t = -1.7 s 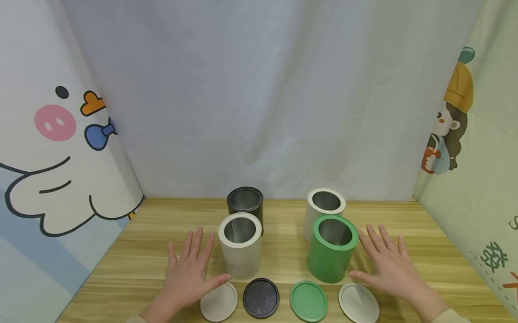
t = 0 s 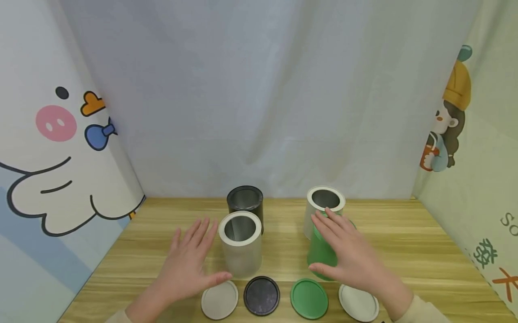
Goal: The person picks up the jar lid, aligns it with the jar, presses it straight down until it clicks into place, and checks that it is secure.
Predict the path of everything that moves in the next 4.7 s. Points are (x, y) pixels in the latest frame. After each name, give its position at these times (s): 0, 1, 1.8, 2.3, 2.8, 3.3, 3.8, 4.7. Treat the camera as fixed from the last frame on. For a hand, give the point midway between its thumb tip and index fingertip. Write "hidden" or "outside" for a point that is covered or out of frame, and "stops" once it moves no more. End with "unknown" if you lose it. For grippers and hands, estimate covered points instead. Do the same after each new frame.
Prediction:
left hand: (224, 241) (218, 267) (220, 280) (219, 284) (217, 286) (217, 287) stops
right hand: (304, 237) (264, 273) (242, 287) (234, 289) (229, 292) stops

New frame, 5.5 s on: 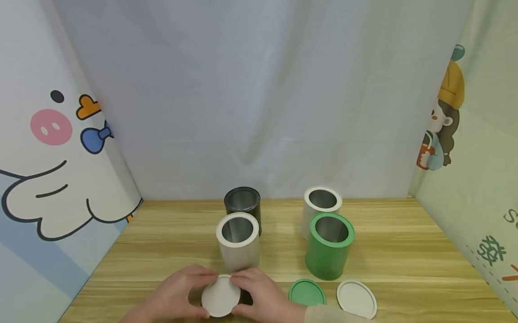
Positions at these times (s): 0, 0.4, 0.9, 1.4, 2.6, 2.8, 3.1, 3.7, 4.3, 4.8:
beige round jar lid: (221, 296) (224, 290) (226, 285) (227, 277) (233, 255) (233, 250) (234, 245) (236, 235) (237, 228) (237, 228)
left hand: (215, 286) (217, 282) (218, 278) (220, 271) (223, 250) (223, 246) (225, 240) (227, 232) (228, 225) (228, 224)
right hand: (229, 286) (231, 281) (234, 278) (237, 270) (243, 248) (243, 244) (244, 239) (246, 229) (246, 222) (246, 222)

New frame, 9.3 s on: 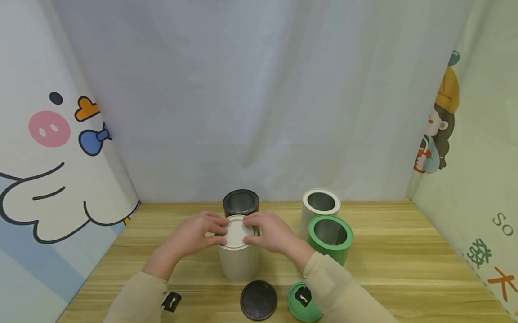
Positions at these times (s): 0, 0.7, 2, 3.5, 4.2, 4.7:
left hand: (226, 233) (226, 234) (220, 241) (239, 286) (248, 292) (250, 293)
right hand: (241, 228) (241, 227) (263, 242) (267, 282) (262, 290) (260, 290)

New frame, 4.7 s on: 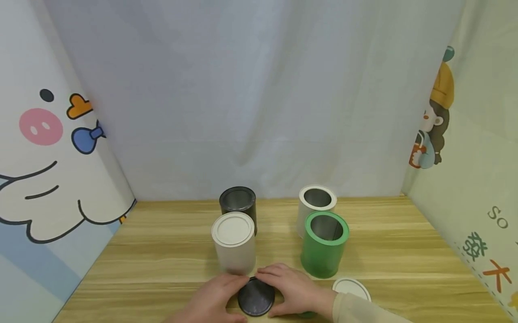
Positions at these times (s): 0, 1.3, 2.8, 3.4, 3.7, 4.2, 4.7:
black round jar lid: (256, 297) (255, 298) (257, 295) (261, 288) (264, 283) (270, 271) (273, 254)
left hand: (247, 290) (247, 291) (249, 285) (253, 281) (254, 277) (259, 267) (260, 252)
right hand: (257, 287) (257, 288) (259, 284) (264, 278) (267, 274) (273, 263) (276, 248)

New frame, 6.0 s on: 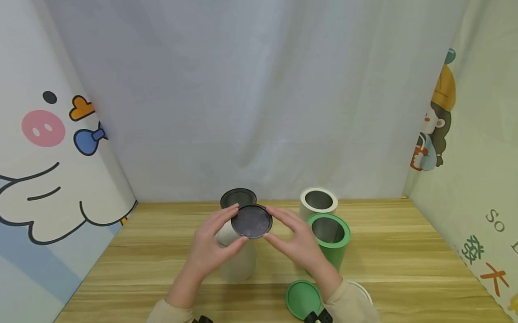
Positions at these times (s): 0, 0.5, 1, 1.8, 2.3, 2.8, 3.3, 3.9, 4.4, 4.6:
black round jar lid: (252, 222) (244, 215) (241, 208) (239, 197) stops
left hand: (242, 220) (235, 214) (231, 208) (230, 197) stops
right hand: (262, 219) (255, 212) (252, 205) (248, 196) unknown

